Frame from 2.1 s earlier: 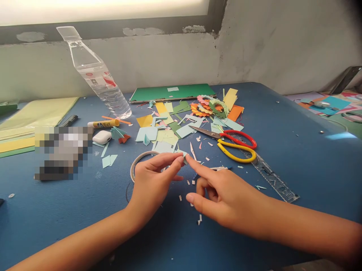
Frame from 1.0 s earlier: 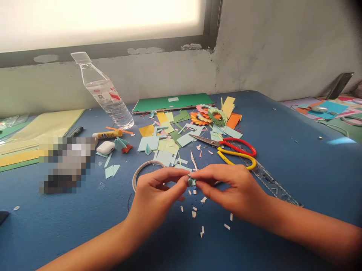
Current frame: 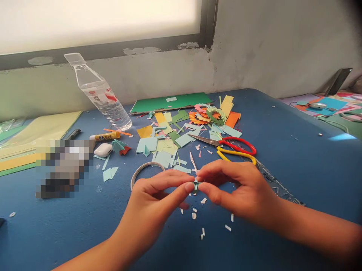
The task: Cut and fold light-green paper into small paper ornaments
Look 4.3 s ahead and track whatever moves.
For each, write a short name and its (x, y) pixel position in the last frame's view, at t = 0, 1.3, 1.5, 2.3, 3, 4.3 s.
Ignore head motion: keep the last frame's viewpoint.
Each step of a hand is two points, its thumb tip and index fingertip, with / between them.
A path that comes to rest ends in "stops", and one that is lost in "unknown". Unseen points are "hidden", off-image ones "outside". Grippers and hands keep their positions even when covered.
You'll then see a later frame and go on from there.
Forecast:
small light-green folded paper star: (196, 185) (189, 194) (181, 191) (175, 198) (184, 207) (188, 217)
blue and silver drawing compass: (206, 181) (206, 181) (206, 181) (299, 242) (258, 244) (275, 236)
left hand: (196, 186)/(199, 185) (188, 185)/(190, 186) (181, 183)/(183, 184) (172, 198)/(176, 193) (183, 204)/(187, 201) (186, 213)/(192, 210)
right hand: (200, 189)/(198, 185) (214, 173)/(205, 165) (201, 160)/(192, 166) (220, 208)/(210, 224) (212, 218)/(204, 227) (211, 214)/(212, 233)

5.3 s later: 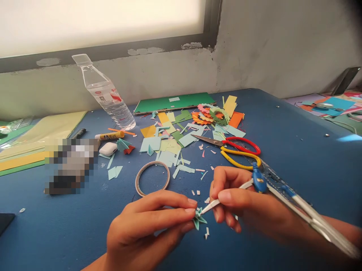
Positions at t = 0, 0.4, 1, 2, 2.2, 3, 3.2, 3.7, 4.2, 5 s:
small light-green folded paper star: (199, 218) (193, 211) (195, 213) (193, 219) (194, 217) (194, 214) (194, 215) (193, 216) (194, 218) (187, 206)
blue and silver drawing compass: (261, 183) (295, 228) (294, 238) (204, 221) (203, 220) (259, 261) (256, 260) (208, 230) (208, 223) (263, 249)
left hand: (189, 221)/(204, 218) (188, 212)/(192, 205) (189, 214)/(195, 207) (190, 216)/(194, 206) (189, 216)/(198, 211) (182, 216)/(187, 227) (182, 215)/(185, 227) (183, 219)/(185, 230) (187, 216)/(192, 223) (182, 205)/(193, 200)
right hand: (217, 201)/(221, 204) (223, 209)/(224, 220) (224, 214)/(222, 227) (233, 251)/(211, 243) (228, 244)/(210, 242) (221, 230)/(234, 267) (221, 232)/(212, 249) (217, 250)/(216, 249) (217, 242)/(215, 248) (224, 232)/(223, 242)

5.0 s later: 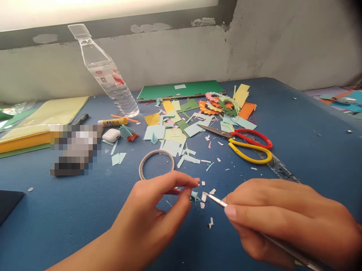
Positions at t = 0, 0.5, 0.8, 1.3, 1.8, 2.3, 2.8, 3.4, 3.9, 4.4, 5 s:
small light-green folded paper star: (195, 196) (190, 205) (187, 212) (188, 211) (207, 212) (212, 206) (209, 201) (208, 208) (210, 205) hidden (225, 205)
blue and silver drawing compass: (280, 245) (292, 236) (300, 230) (287, 225) (319, 243) (283, 257) (276, 254) (299, 235) (301, 235) (282, 211) (279, 232)
left hand: (187, 194)/(200, 190) (194, 193)/(198, 200) (169, 171)/(179, 174) (181, 223)/(196, 213) (202, 217)/(203, 209) (202, 213)/(210, 203) (198, 197)/(209, 197) (203, 201)/(207, 204) (187, 188)/(198, 203) (200, 195)/(210, 198) (203, 203)/(211, 192)

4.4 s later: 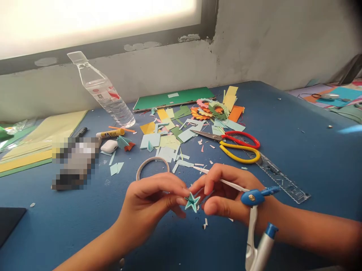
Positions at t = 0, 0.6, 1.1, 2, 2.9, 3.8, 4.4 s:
blue and silver drawing compass: (252, 205) (254, 224) (252, 208) (253, 207) (247, 234) (246, 230) (230, 234)
left hand: (188, 197)/(193, 198) (192, 204)/(197, 194) (194, 204)/(195, 196) (189, 204)/(191, 207) (199, 206)/(202, 203) (197, 202)/(197, 205) (194, 204)/(201, 208)
right hand: (200, 206)/(209, 198) (202, 217)/(212, 213) (199, 205)/(213, 201) (202, 200)/(219, 195) (210, 216)/(217, 226) (212, 212)/(218, 222) (213, 217)/(219, 239)

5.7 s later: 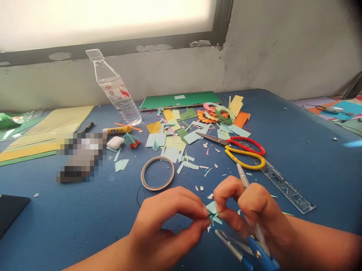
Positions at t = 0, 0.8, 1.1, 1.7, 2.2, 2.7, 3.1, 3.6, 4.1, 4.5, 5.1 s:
small light-green folded paper star: (213, 213) (201, 195) (196, 187) hidden hidden hidden hidden hidden hidden hidden hidden
blue and silver drawing compass: (255, 245) (244, 231) (243, 196) (202, 194) stops
left hand: (205, 220)/(213, 223) (202, 203)/(200, 198) (195, 193)/(198, 187) (116, 130)/(117, 127) (122, 134)/(122, 128) (123, 135)/(124, 129) (123, 134)/(124, 129) (119, 132)/(119, 127) (121, 134)/(121, 129) unknown
right hand: (224, 215)/(249, 228) (212, 209)/(227, 205) (214, 177)/(213, 180) (217, 167)/(205, 171) (216, 169)/(202, 168) (216, 170)/(201, 167) (215, 170)/(201, 166) (216, 170)/(201, 167) (216, 171)/(201, 167) (213, 170)/(198, 163) (217, 163)/(203, 156)

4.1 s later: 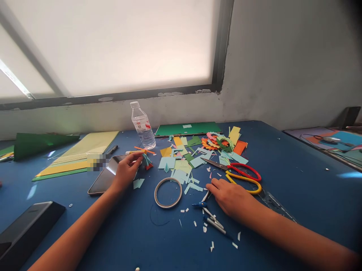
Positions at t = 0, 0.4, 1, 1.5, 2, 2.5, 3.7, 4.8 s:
small light-green folded paper star: hidden hidden hidden hidden (146, 154) (157, 158) stops
scissors with red and yellow handles: (235, 172) (235, 172) (235, 172) (235, 172) (233, 177) (232, 188) stops
light-green and red-orange paper ornament: (147, 163) (147, 163) (147, 163) (147, 163) (147, 163) (150, 160) (168, 177) (241, 158)
right hand: (219, 193)/(207, 189) (217, 192)/(204, 184) (219, 185)/(208, 178) (259, 152)/(251, 152) (240, 183)/(235, 177) (243, 189)/(234, 183) (173, 195)/(173, 171) (239, 159)/(241, 158)

